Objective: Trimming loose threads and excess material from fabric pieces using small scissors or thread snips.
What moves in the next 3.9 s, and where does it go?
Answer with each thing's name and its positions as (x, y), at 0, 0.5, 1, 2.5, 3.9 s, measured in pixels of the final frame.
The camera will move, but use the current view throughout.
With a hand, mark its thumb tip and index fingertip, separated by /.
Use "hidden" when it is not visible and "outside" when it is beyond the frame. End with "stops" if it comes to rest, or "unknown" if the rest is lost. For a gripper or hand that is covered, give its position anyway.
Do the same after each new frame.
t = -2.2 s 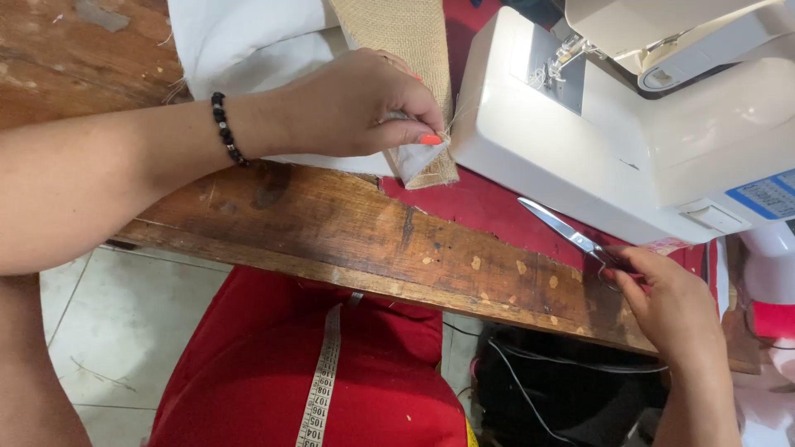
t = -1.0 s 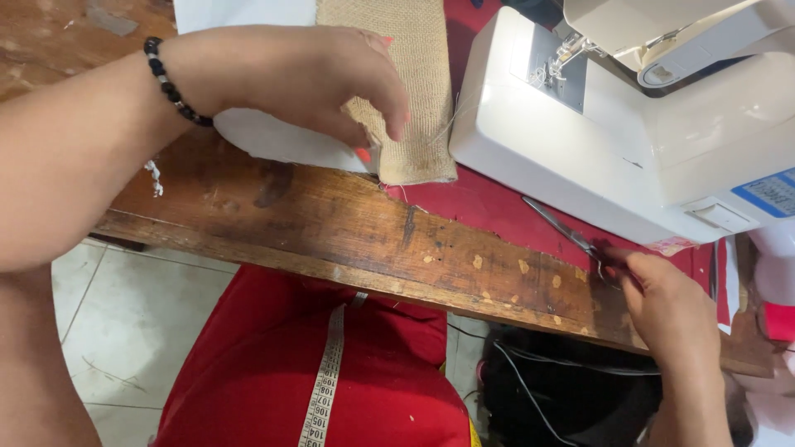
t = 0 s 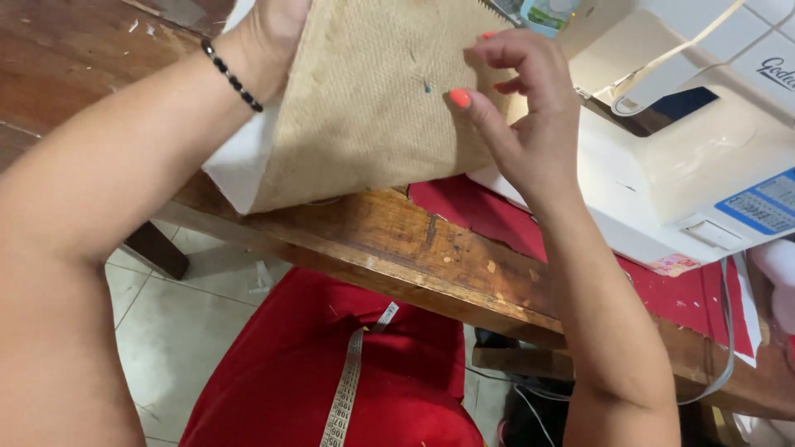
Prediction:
white fabric piece with burlap cuff: (360, 112) (347, 147) (353, 148) (329, 71) (400, 190)
left hand: outside/(433, 6) (396, 148)/(411, 63) (379, 115)/(397, 122) (320, 92)/(329, 64) (506, 255)/(576, 287)
right hand: (456, 88)/(474, 59) (394, 148)/(420, 140) (397, 184)/(417, 183) (363, 141)/(378, 148) (596, 267)/(570, 262)

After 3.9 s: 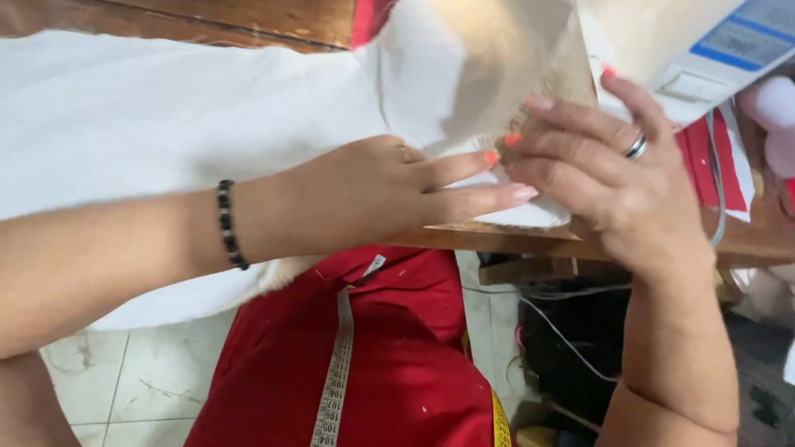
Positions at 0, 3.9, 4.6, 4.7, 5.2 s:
white fabric piece with burlap cuff: (286, 130) (374, 329) stops
blue-handled thread snips: hidden (515, 318) (532, 433) (524, 428) (505, 434)
right hand: (540, 165)/(513, 166) (492, 311)/(498, 312) (496, 415)/(499, 415) (500, 418)/(500, 414) (508, 432)/(483, 437)

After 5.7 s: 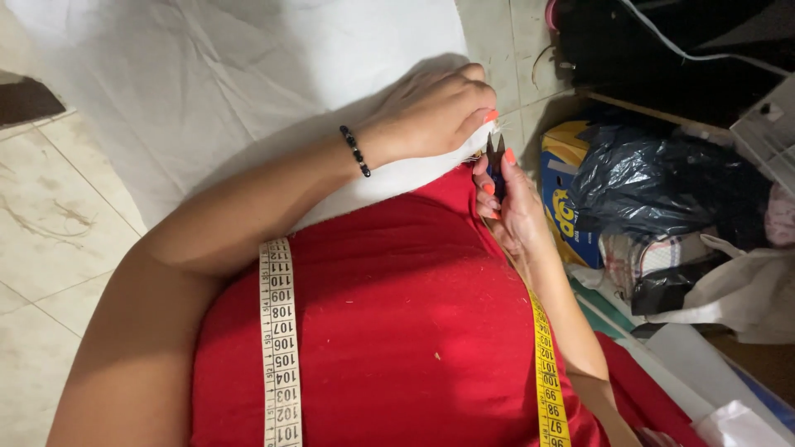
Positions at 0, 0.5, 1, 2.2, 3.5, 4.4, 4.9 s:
blue-handled thread snips: (496, 166) (494, 165) (492, 163) (491, 162) (489, 164) (488, 160) (541, 133)
right hand: (507, 152)/(480, 166) (505, 153)/(479, 167) (501, 151)/(479, 164) (500, 150)/(480, 172) (498, 151)/(478, 171) (497, 153)/(476, 167) (537, 140)/(516, 136)

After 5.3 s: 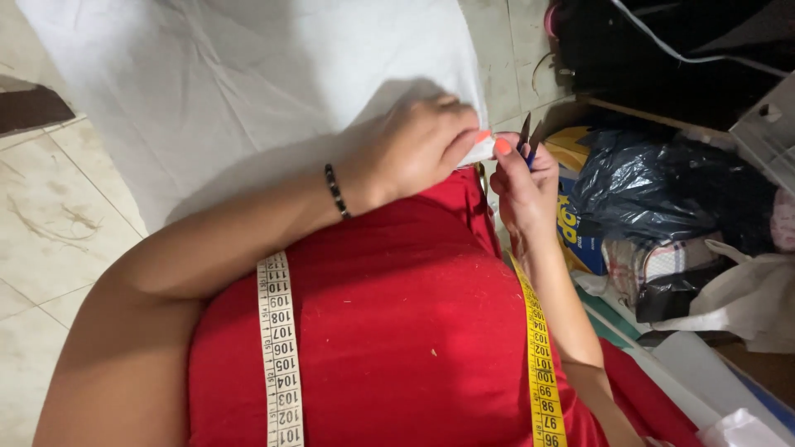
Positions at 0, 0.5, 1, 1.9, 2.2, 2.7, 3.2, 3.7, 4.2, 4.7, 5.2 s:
blue-handled thread snips: (529, 144) (515, 161) (510, 144) (508, 155) (505, 158) (500, 155) (503, 147) (499, 147) (499, 152) (505, 158) (508, 152)
left hand: (482, 134)/(464, 140) (470, 152)/(449, 162) (467, 149)/(451, 155) (464, 154)/(453, 153) (465, 155)/(454, 153) (462, 162)/(449, 156) (465, 162)/(453, 153) (462, 155)/(449, 155) (459, 154)/(445, 162) (467, 154)/(447, 160) (469, 160)/(450, 161)
right hand: (499, 144)/(494, 141) (473, 154)/(478, 155) (468, 145)/(474, 146) (471, 156)/(472, 155) (464, 160)/(468, 154) (471, 155)/(469, 162) (462, 152)/(466, 153) (465, 148)/(465, 155) (469, 151)/(469, 156) (465, 153)/(473, 154) (478, 153)/(479, 154)

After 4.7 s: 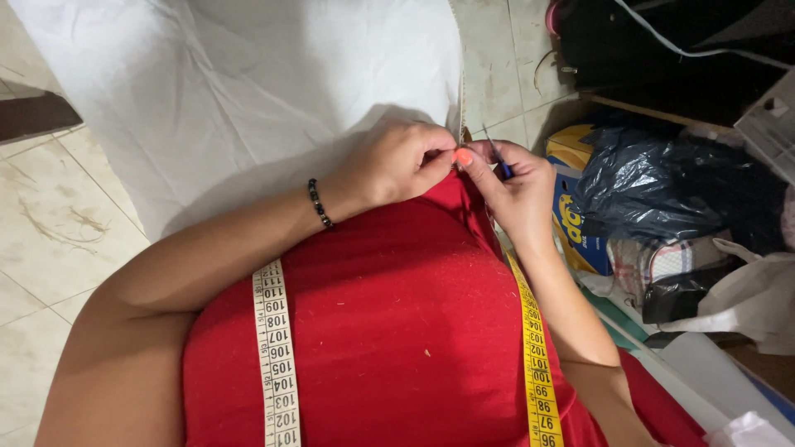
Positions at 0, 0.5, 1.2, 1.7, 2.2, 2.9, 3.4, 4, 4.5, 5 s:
blue-handled thread snips: (499, 158) (503, 152) (518, 140) (476, 171) (473, 170) (474, 165) (471, 163) (474, 167) (471, 164) (469, 162)
right hand: (459, 153)/(467, 154) (473, 154)/(474, 155) (505, 156)/(489, 151) (477, 189)/(458, 208) (477, 180)/(458, 210) (478, 171)/(456, 202) (478, 164)/(460, 201) (474, 175)/(460, 208) (475, 167)/(453, 202) (474, 162)/(456, 203)

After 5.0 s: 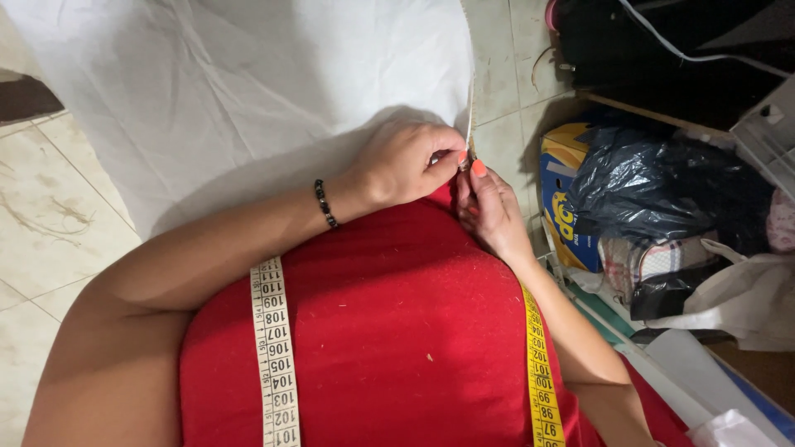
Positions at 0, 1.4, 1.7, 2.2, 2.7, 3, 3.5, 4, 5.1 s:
blue-handled thread snips: (472, 161) (477, 167) (475, 166) (485, 159) (495, 151) (497, 143) (498, 131) (519, 125) (508, 125)
right hand: (477, 162)/(458, 202) (481, 173)/(457, 200) (477, 172)/(461, 199) (480, 164)/(469, 194) (469, 151)/(475, 141) (474, 144)/(483, 137) (467, 148)/(480, 112) (485, 138)/(505, 97) (471, 141)/(491, 96)

